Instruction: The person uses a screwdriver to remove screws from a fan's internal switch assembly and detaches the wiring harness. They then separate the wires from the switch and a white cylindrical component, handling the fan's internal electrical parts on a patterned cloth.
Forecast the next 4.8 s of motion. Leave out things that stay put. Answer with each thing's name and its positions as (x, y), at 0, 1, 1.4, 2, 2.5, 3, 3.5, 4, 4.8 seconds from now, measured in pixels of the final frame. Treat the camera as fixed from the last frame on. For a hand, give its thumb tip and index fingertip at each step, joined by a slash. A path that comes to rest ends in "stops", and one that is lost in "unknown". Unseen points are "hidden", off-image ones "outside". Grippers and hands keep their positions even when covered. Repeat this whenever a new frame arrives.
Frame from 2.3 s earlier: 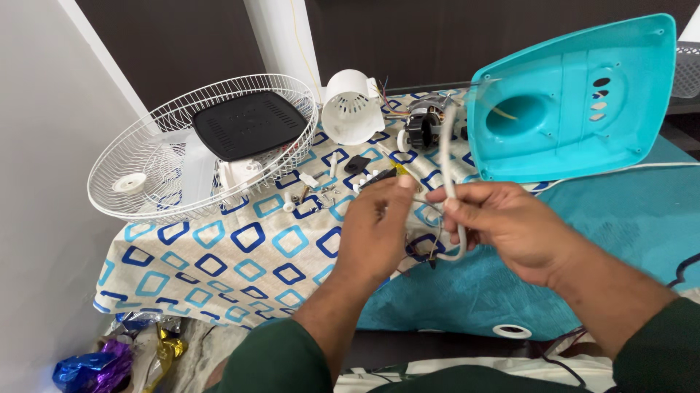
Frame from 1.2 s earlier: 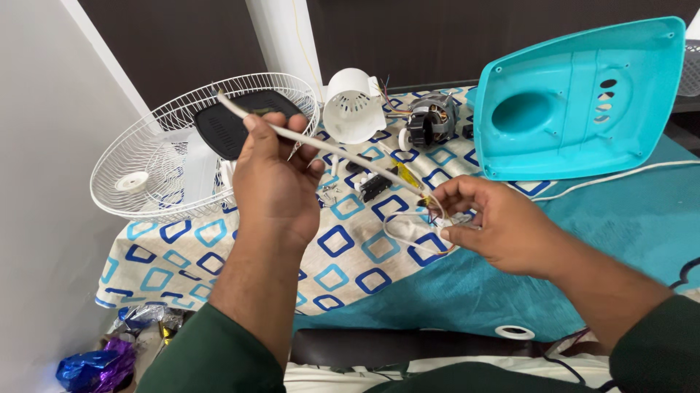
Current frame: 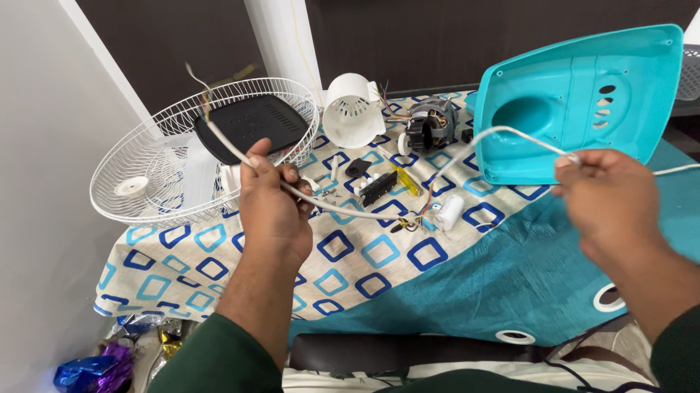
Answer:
white sleeved wiring harness: (301, 196) (289, 191) (291, 185) (305, 155) (301, 170) (303, 173) stops
white cylindrical capacitor: (450, 212) (445, 213) (449, 210) (464, 204) (463, 207) (462, 206) (467, 210) (467, 217) (468, 217)
white knotted power cord: (569, 156) (591, 219) (591, 219) (591, 219) (591, 219) (591, 219) (620, 241) stops
left hand: (254, 154)/(273, 142) (245, 179)/(259, 171) (263, 173)/(272, 159) (379, 172)/(377, 162) (365, 170)/(362, 157) (373, 171)/(372, 162) (378, 179)/(370, 161) (380, 178)/(372, 159) (381, 181)/(372, 165)
right hand: (558, 161)/(563, 159) (436, 215)/(437, 187) (429, 226)/(424, 208) (447, 216)/(442, 197) (452, 205)/(439, 189) (438, 213)/(443, 206) (464, 173)/(455, 177) (446, 200)/(441, 193) (449, 191)/(450, 200)

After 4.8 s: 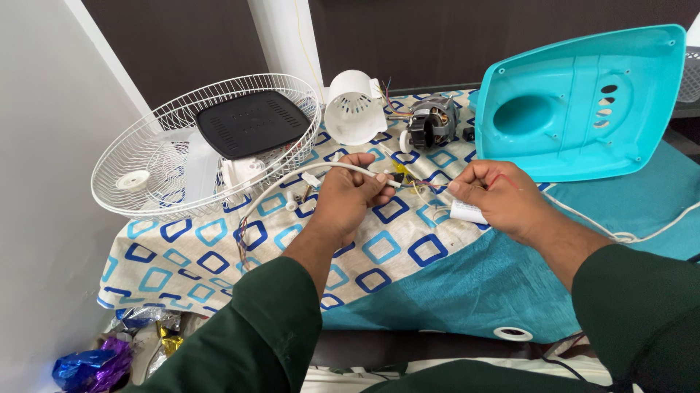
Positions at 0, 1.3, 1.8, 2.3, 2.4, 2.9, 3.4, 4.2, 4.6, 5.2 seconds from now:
white sleeved wiring harness: (307, 168) (310, 171) (309, 170) (306, 169) (304, 170) (294, 173) (293, 174) (288, 177) (286, 174) (297, 193)
white cylindrical capacitor: (469, 213) (467, 215) (466, 214) (470, 213) (471, 213) (477, 210) (479, 208) (493, 206) (496, 204) (478, 207)
white knotted power cord: (623, 237) (629, 240) (628, 239) (629, 237) (629, 237) (634, 237) (639, 241) (652, 240) (655, 239) (624, 238)
left hand: (383, 175)/(374, 159) (398, 183)/(391, 174) (396, 180)/(389, 171) (390, 176)/(380, 167) (388, 176)/(377, 166) (372, 167)/(359, 160) (370, 167)/(359, 161) (359, 164)/(345, 156) (358, 163)/(347, 157) (369, 178)/(388, 173)
right hand: (451, 187)/(452, 195) (445, 190)/(445, 199) (451, 184)/(450, 192) (459, 178)/(462, 187) (461, 178)/(464, 186) (482, 167)/(486, 175) (495, 161)/(500, 167) (523, 145)/(536, 157) (525, 143)/(535, 157) (473, 173)/(467, 175)

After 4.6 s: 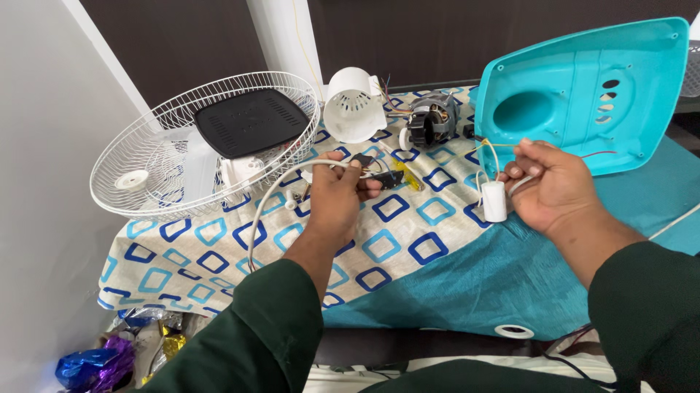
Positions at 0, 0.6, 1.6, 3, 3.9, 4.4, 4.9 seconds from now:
white sleeved wiring harness: (284, 175) (295, 193) (346, 138) (352, 123) (334, 123) (343, 118) (363, 116)
white cylindrical capacitor: (494, 202) (477, 205) (473, 216) (478, 210) (501, 213) (515, 262) (511, 254)
white knotted power cord: (653, 237) (626, 234) (624, 235) (625, 231) (651, 208) (654, 213) (653, 206)
left hand: (356, 162)/(346, 156) (367, 177)/(387, 172) (438, 190)/(433, 211) (405, 158)/(428, 166) (375, 149)/(397, 163) (404, 174)/(402, 154) (416, 184)/(425, 171)
right hand: (523, 141)/(534, 155) (471, 171)/(466, 174) (459, 168)/(437, 177) (473, 155)/(467, 169) (508, 166)/(495, 176) (519, 202)/(508, 189) (501, 188)/(494, 181)

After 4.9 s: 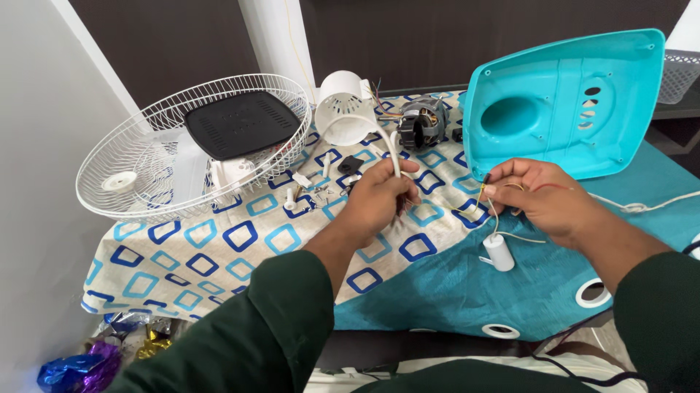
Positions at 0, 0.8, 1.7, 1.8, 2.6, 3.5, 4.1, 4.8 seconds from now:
white sleeved wiring harness: (355, 116) (409, 133) (408, 133) (409, 133) (398, 128) (401, 129) (404, 132) (408, 137)
white cylindrical capacitor: (499, 253) (494, 257) (468, 264) (469, 264) (480, 254) (473, 256) (474, 255) (494, 254)
left hand: (407, 184)/(416, 171) (473, 192)/(472, 208) (473, 197)/(461, 213) (474, 191)/(458, 214) (459, 181)/(458, 193) (465, 187)/(468, 195) (472, 194)/(470, 203) (468, 197)/(466, 208)
right hand: (490, 188)/(483, 181) (489, 185)/(477, 180) (479, 197)/(473, 204) (477, 199)/(472, 205) (464, 194)/(465, 212) (467, 200)/(471, 208) (477, 184)/(475, 202) (491, 170)/(488, 191)

